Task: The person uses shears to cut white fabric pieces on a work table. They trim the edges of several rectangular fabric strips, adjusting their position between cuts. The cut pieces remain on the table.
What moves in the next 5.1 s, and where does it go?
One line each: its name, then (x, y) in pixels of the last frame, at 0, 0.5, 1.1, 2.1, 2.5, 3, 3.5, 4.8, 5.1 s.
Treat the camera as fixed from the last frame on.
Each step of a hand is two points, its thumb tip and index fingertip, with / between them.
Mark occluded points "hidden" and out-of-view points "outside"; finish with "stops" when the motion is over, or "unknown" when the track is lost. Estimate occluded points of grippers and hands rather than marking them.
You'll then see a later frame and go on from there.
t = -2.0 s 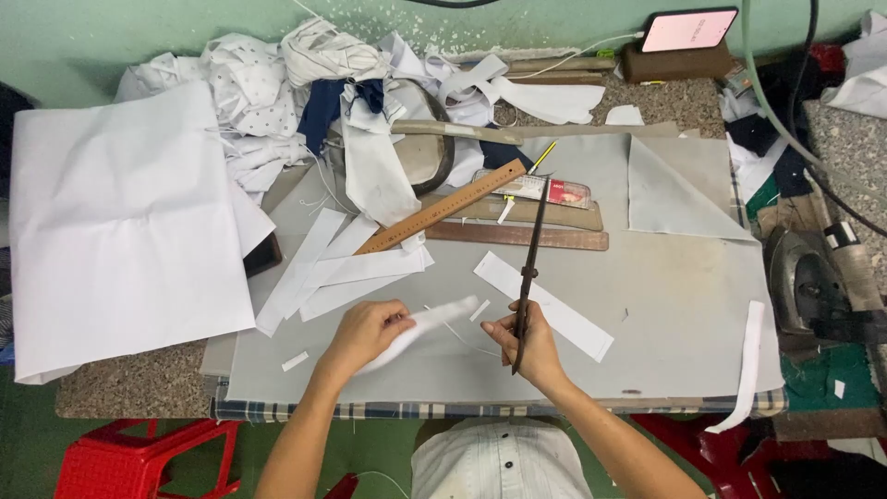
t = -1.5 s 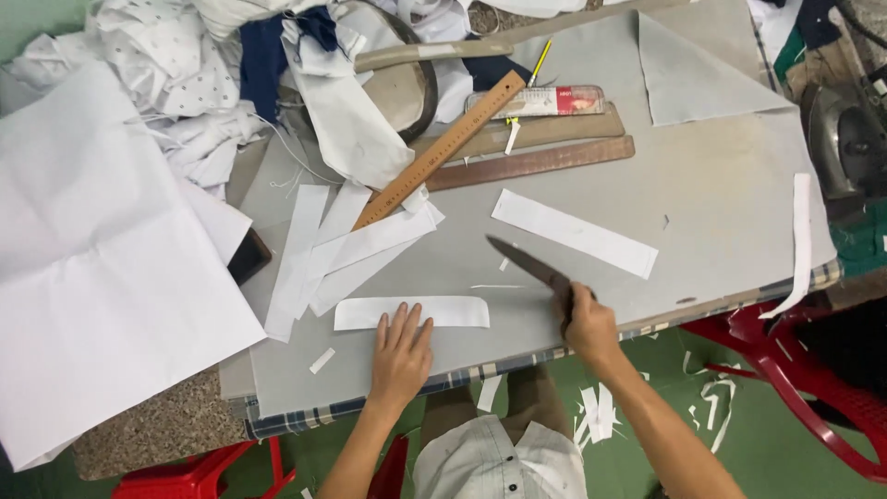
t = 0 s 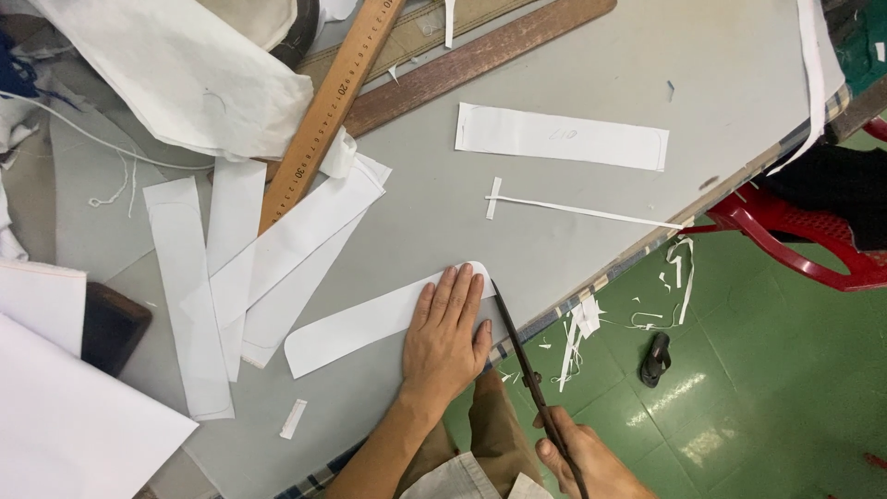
large dark metal shears: (534, 383) (531, 380) (528, 381) (806, 102) (751, 87) outside outside (836, 290) (856, 298)
rectangular white fabric strip with pencil marks: (561, 137) (561, 137) (561, 137) (554, 146) (673, 204) outside outside (724, 243) (745, 240)
left hand: (487, 319)/(479, 275) (486, 320)/(478, 275) (487, 323)/(475, 279) (597, 173)/(582, 123) (703, 222)/(676, 210) outside outside (859, 184)/(743, 151) (883, 183)/(753, 153)
right hand: (538, 436)/(534, 436) (531, 438)/(535, 432) (536, 439)/(537, 439) (778, 180)/(790, 153) (714, 191)/(722, 154) outside outside outside/(772, 346) outside/(788, 355)

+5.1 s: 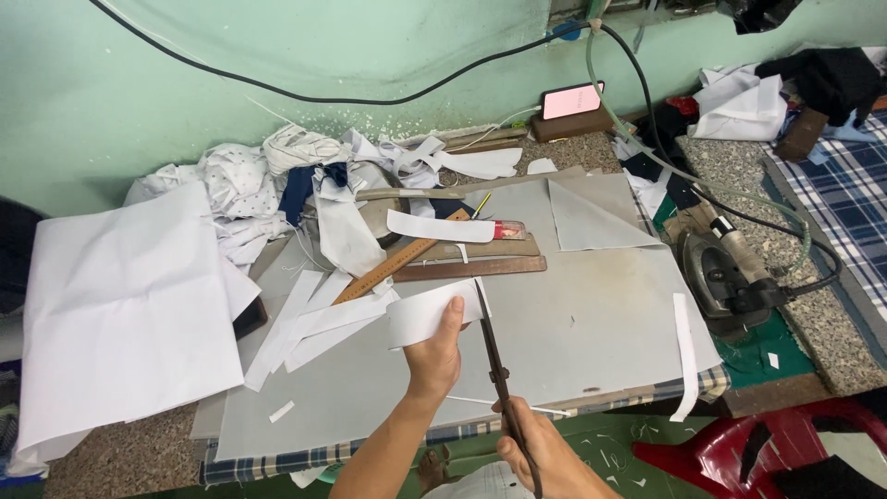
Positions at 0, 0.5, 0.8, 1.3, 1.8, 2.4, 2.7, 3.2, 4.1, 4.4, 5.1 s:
rectangular white fabric strip with pencil marks: (431, 313) (424, 314) (422, 316) (422, 316) (423, 317) (423, 319) (422, 320) (436, 339) (432, 344) stops
left hand: (458, 303)/(442, 291) (450, 304)/(440, 295) (449, 306)/(438, 297) (449, 306)/(433, 294) (448, 307)/(431, 295) (448, 310)/(434, 299) (449, 311)/(437, 300) (460, 331)/(458, 315) (459, 335)/(458, 331) (459, 335)/(459, 324) (455, 337)/(455, 339)
right hand: (501, 434)/(489, 417) (492, 430)/(485, 419) (490, 432)/(484, 427) (492, 429)/(482, 420) (493, 435)/(487, 416) (496, 437)/(491, 418) (496, 432)/(496, 426) (485, 440)/(482, 404) (481, 428)/(486, 411) stops

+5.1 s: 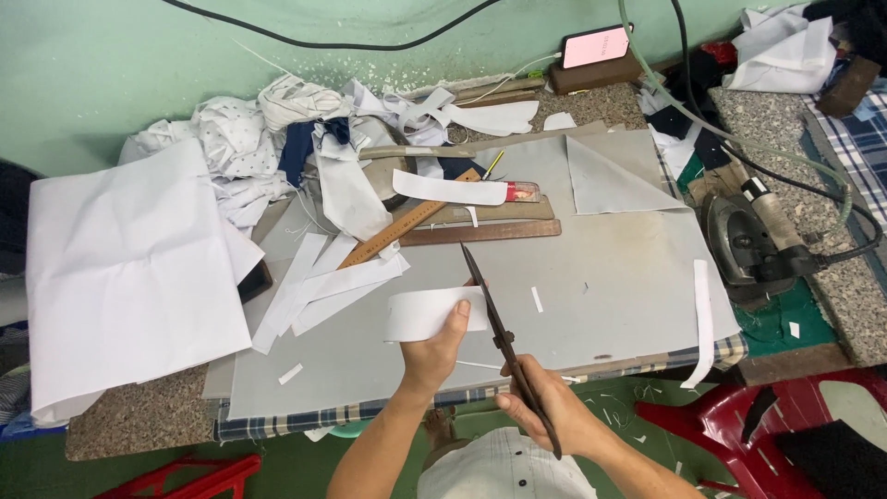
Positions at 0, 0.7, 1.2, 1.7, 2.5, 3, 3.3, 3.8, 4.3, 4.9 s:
rectangular white fabric strip with pencil marks: (434, 312) (432, 310) (435, 311) (433, 314) (430, 309) (429, 304) (427, 301) (426, 296) stops
left hand: (465, 306)/(464, 308) (466, 307)/(463, 306) (469, 304)/(472, 291) (468, 309)/(471, 305) (469, 314)/(463, 308) (470, 314)/(463, 318) (468, 315)/(464, 319) (467, 315)/(458, 321) (464, 314)/(455, 312) (460, 317)/(452, 306)

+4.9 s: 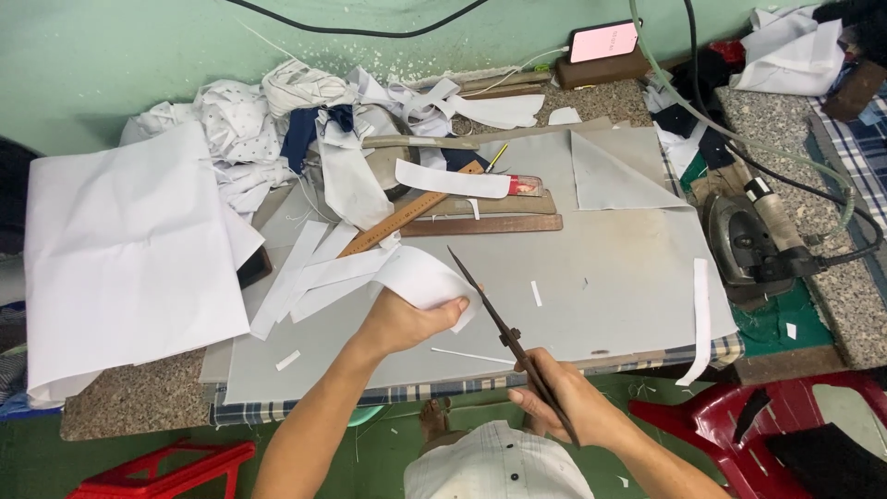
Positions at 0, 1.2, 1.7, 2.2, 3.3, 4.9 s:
large dark metal shears: (510, 337) (540, 282) (491, 341) (480, 356) (483, 353) (591, 295)
rectangular white fabric strip with pencil marks: (423, 280) (449, 329) (407, 309) (398, 283) (396, 286) (517, 338)
left hand: (462, 306)/(454, 295) (478, 325)/(486, 301) (432, 296)/(434, 270) (420, 269)/(413, 252) (421, 268)/(425, 259) unknown
right hand: (510, 393)/(515, 380) (494, 348)/(512, 320) (499, 412)/(477, 372) (486, 419)/(479, 399) (486, 416)/(486, 395) (541, 342)/(564, 319)

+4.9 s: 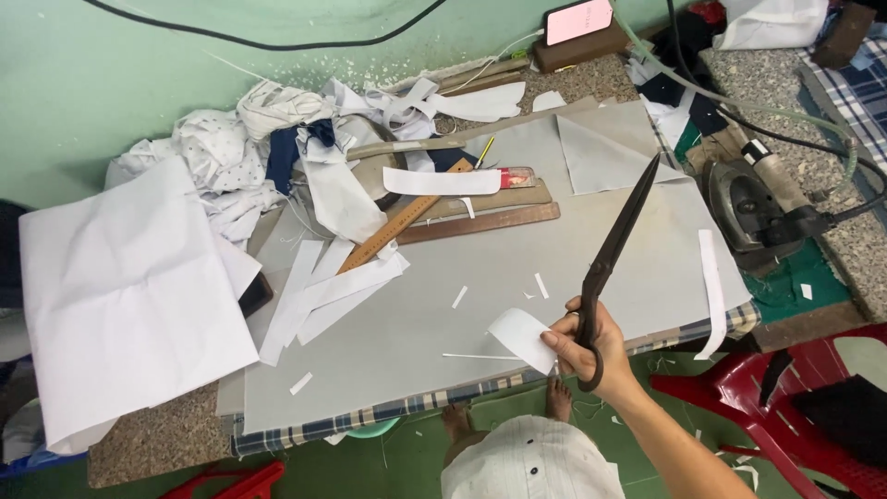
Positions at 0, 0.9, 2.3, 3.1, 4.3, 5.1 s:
large dark metal shears: (593, 284) (556, 296) (524, 323) (520, 355) stops
rectangular white fabric strip with pencil marks: (524, 337) (469, 322) (479, 333) (479, 318) (474, 319) (469, 320)
right hand: (548, 338)/(568, 311) (525, 364)/(542, 341) (529, 398)/(510, 356) (525, 428)/(517, 404) (518, 430)/(510, 396) (514, 421)/(513, 395)

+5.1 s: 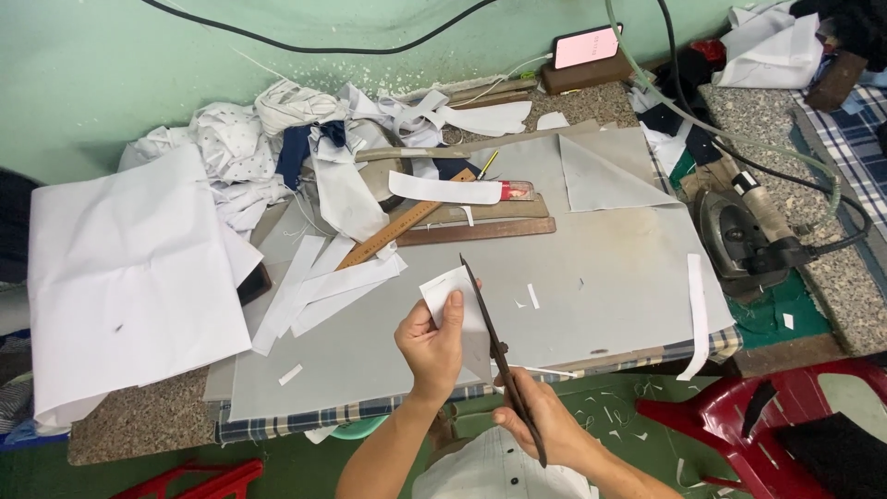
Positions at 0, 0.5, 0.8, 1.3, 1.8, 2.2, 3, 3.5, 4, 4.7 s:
left hand: (456, 298)/(461, 299) (453, 297)/(461, 304) (452, 292)/(457, 303) (453, 305)/(456, 322) (455, 306)/(458, 323) (455, 306)/(455, 329) (457, 306)/(450, 334) (459, 306)/(454, 327) (459, 304)/(447, 330) (459, 305)/(439, 329)
right hand: (494, 415)/(496, 392) (495, 408)/(498, 393) (490, 420)/(482, 376) (485, 417)/(479, 382) (485, 412)/(486, 383) (486, 410)/(488, 384) (489, 403)/(494, 384) (493, 405)/(498, 384) (494, 403)/(501, 385) (496, 404)/(505, 387)

